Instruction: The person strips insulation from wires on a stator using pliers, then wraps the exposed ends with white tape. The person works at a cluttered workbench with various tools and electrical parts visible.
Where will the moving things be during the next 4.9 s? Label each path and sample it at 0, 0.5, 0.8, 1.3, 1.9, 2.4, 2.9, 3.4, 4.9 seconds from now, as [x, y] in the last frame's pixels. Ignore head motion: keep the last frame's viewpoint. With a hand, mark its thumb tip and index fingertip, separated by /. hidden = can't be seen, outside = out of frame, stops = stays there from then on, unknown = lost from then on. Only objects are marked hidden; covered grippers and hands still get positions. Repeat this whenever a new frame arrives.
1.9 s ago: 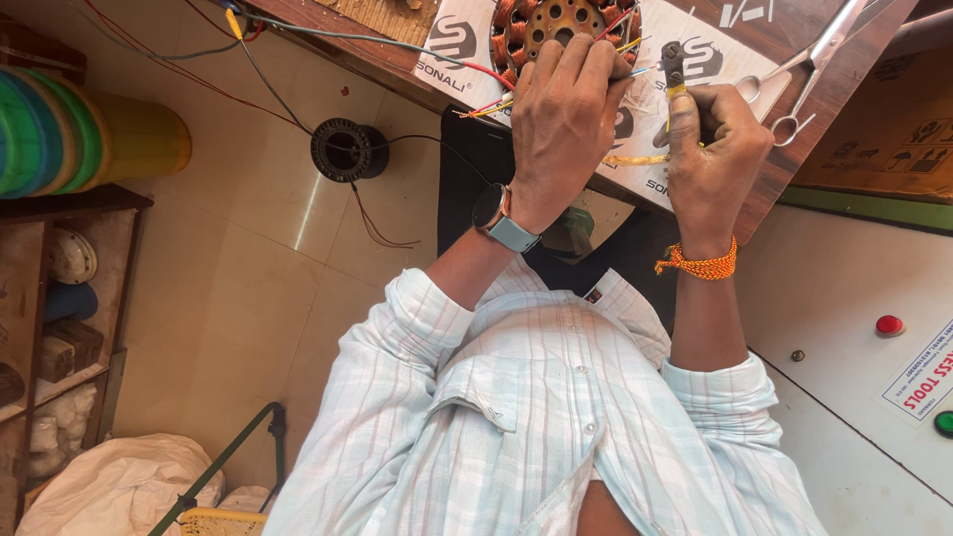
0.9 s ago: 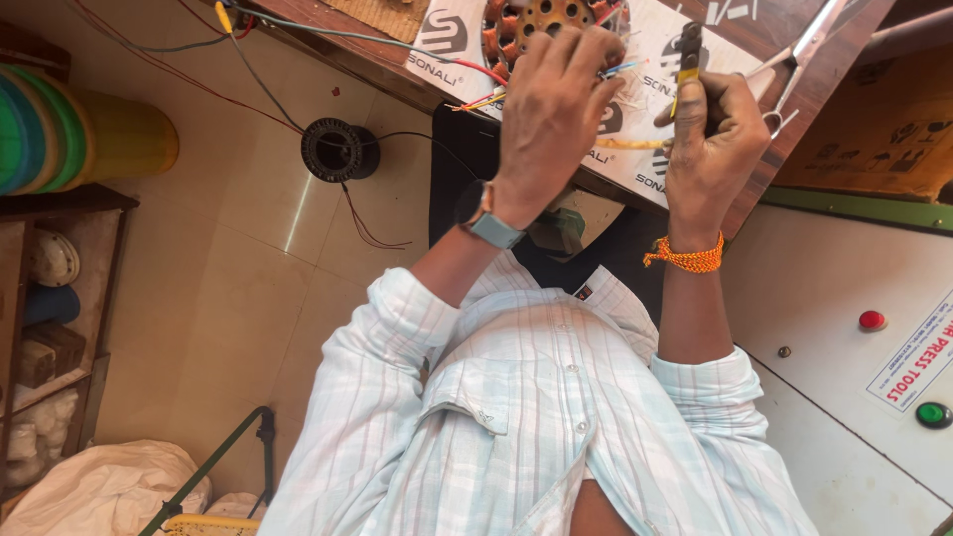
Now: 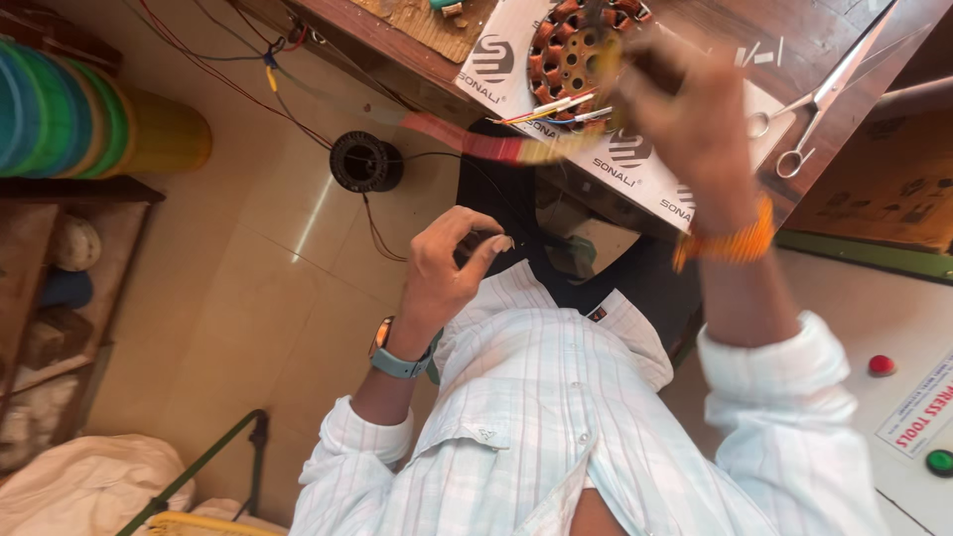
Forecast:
copper-wound stator with coloured leads: [584, 57] [584, 57] [584, 57] [579, 53] [609, 95] [628, 82] stops
thin black wire: hidden [544, 173] [544, 173] [544, 173] [544, 173] [554, 173] [564, 173] [536, 180] [555, 193]
left hand: [503, 237]/[494, 230] [428, 216]/[419, 211] [502, 129]/[471, 57] [586, 138]/[592, 5] [576, 170]/[632, 39] [612, 139]/[549, 29] [517, 115]/[516, 99] [525, 120]/[537, 107] [521, 111]/[519, 99]
right hand: [613, 76]/[615, 51] outside [816, 210]/[802, 196] [757, 223]/[745, 216] [768, 215]/[752, 208] [756, 235]/[744, 226] [598, 200]/[592, 186] [536, 125]/[542, 97] [543, 120]/[567, 58]

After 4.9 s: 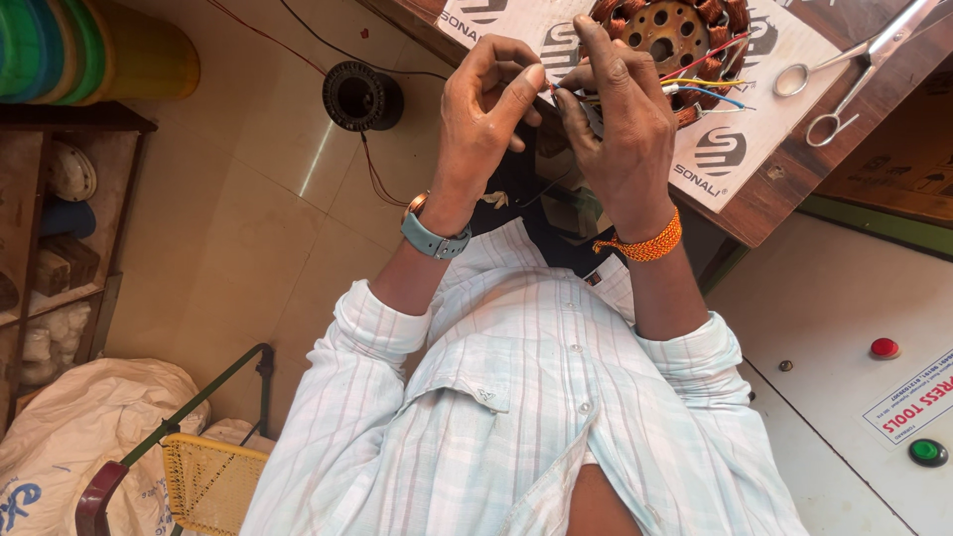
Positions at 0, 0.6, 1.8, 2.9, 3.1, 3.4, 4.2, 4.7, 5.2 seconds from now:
thin black wire: [563, 176] [562, 174] [594, 227] stops
left hand: [534, 74]/[534, 61] [538, 80]/[538, 78] [567, 96]/[540, 30] [521, 81]/[527, 33] [539, 96]/[502, 31] [541, 90]/[542, 49] [553, 150]/[512, 71] [509, 80]/[510, 26] [553, 64]/[580, 34]
right hand: [559, 87]/[591, 15] [566, 87]/[610, 18] [840, 118]/[841, 99] [741, 186]/[771, 91] [761, 166]/[851, 87] [786, 155]/[851, 90] [781, 101]/[853, 7] [735, 113]/[821, 40] [729, 106]/[779, 29]

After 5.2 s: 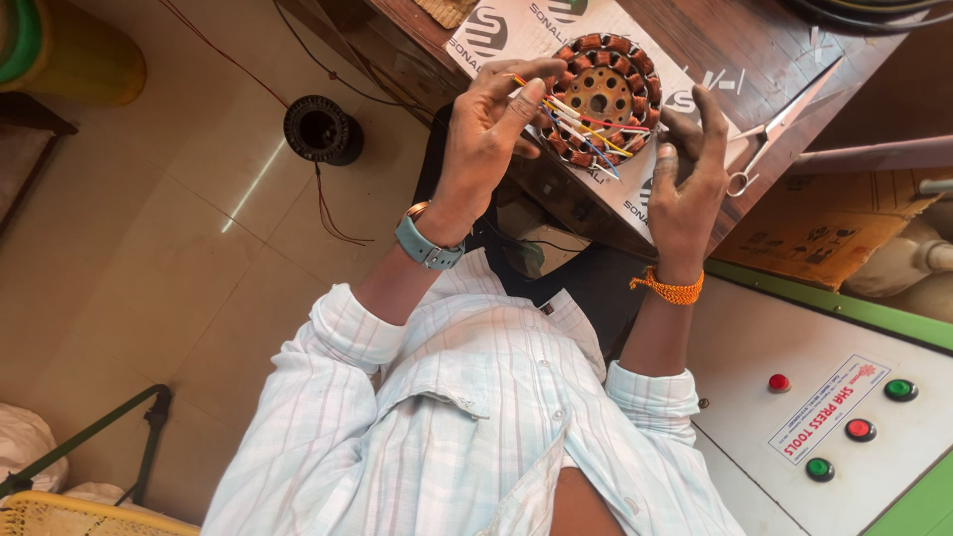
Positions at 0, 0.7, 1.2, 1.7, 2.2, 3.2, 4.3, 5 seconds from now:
left hand: [539, 85]/[560, 67] [576, 109]/[601, 105] [590, 106]/[616, 95] [563, 71]/[597, 64] [536, 75]/[568, 66] [611, 126]/[639, 80] [614, 119]/[615, 105] [603, 121]/[604, 105]
right hand: [668, 145]/[705, 88] [613, 144]/[632, 106] [655, 153]/[664, 135] [623, 142]/[625, 130] [573, 160]/[587, 153] [618, 131]/[624, 113] [614, 131]/[634, 102] [615, 130]/[627, 110]

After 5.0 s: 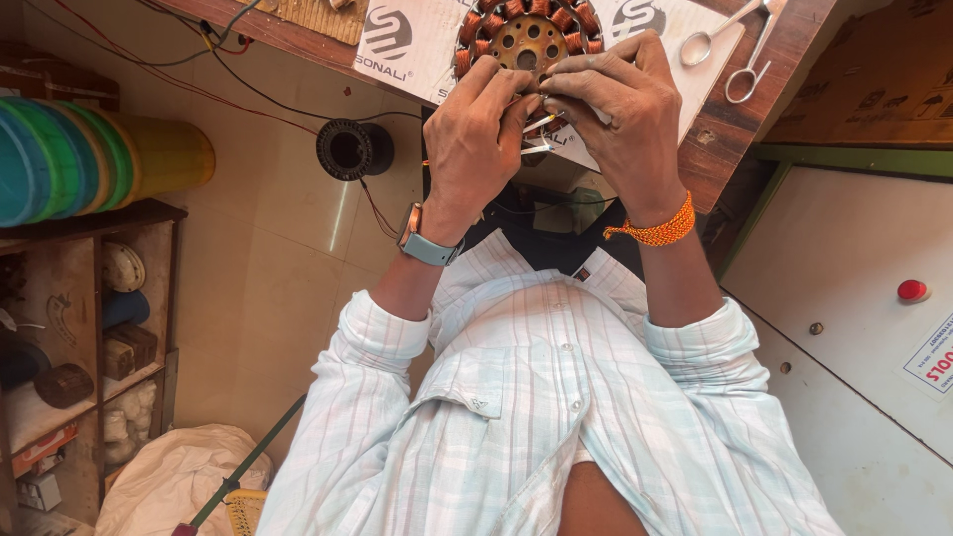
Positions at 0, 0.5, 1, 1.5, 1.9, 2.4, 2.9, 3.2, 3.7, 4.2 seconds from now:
left hand: [532, 95]/[525, 79] [498, 124]/[494, 92] [533, 109]/[537, 83] [543, 93]/[528, 31] [496, 108]/[495, 89] [503, 117]/[512, 94] [513, 107]/[514, 89] [522, 113]/[522, 92] [505, 106]/[483, 69] [538, 127]/[533, 107]
right hand: [548, 102]/[548, 78] [557, 96]/[560, 86] [553, 97]/[562, 85] [555, 97]/[560, 85] [599, 67]/[578, 39] [598, 57]/[580, 40] [596, 60]/[577, 48] [594, 63]/[575, 51] [577, 72]/[574, 53] [568, 75]/[564, 57]

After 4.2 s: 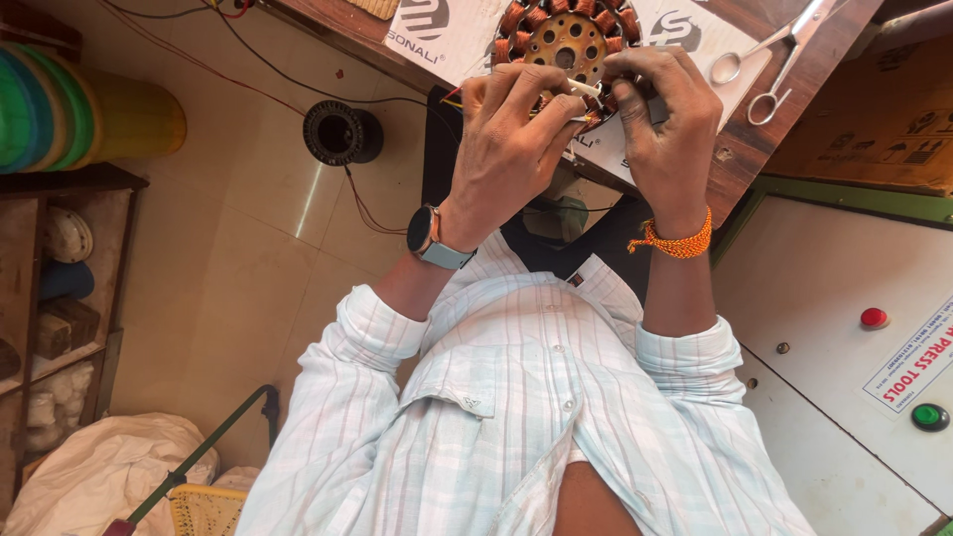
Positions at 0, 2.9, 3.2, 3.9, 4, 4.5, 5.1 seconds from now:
copper-wound stator with coloured leads: [567, 54] outside outside outside outside outside outside

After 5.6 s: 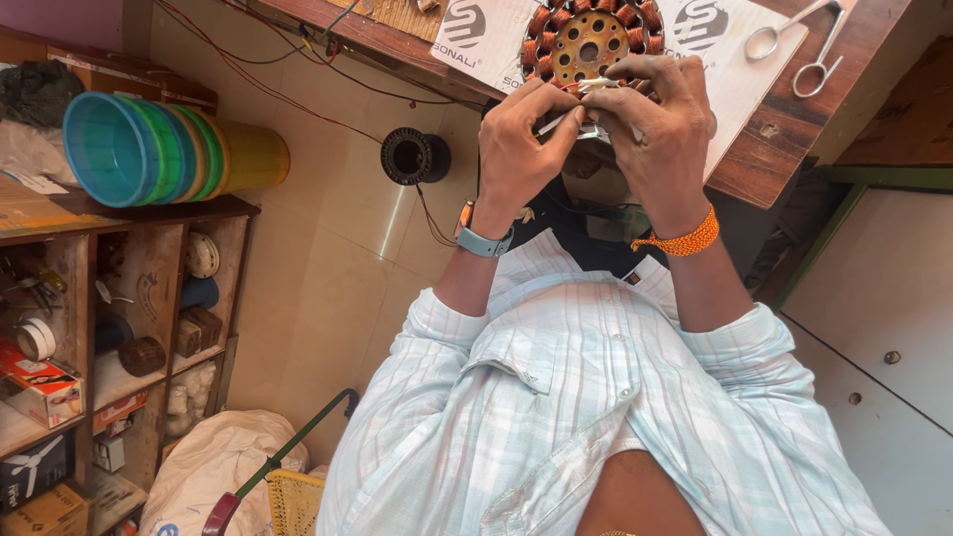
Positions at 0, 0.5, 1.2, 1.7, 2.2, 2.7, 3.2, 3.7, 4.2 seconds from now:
left hand: [578, 108]/[573, 104] [559, 130]/[554, 114] [573, 103]/[571, 91] [580, 88]/[579, 63] [593, 134]/[585, 92] [572, 112]/[583, 93] [578, 118]/[581, 98] [578, 128]/[581, 108] [565, 143]/[553, 132]
right hand: [592, 108]/[590, 92] [597, 111]/[603, 103] [633, 84]/[624, 69] [613, 110]/[616, 87] [603, 117]/[605, 100] [601, 115]/[609, 105] [596, 117]/[608, 108] [585, 123]/[591, 109] [591, 129]/[596, 121]

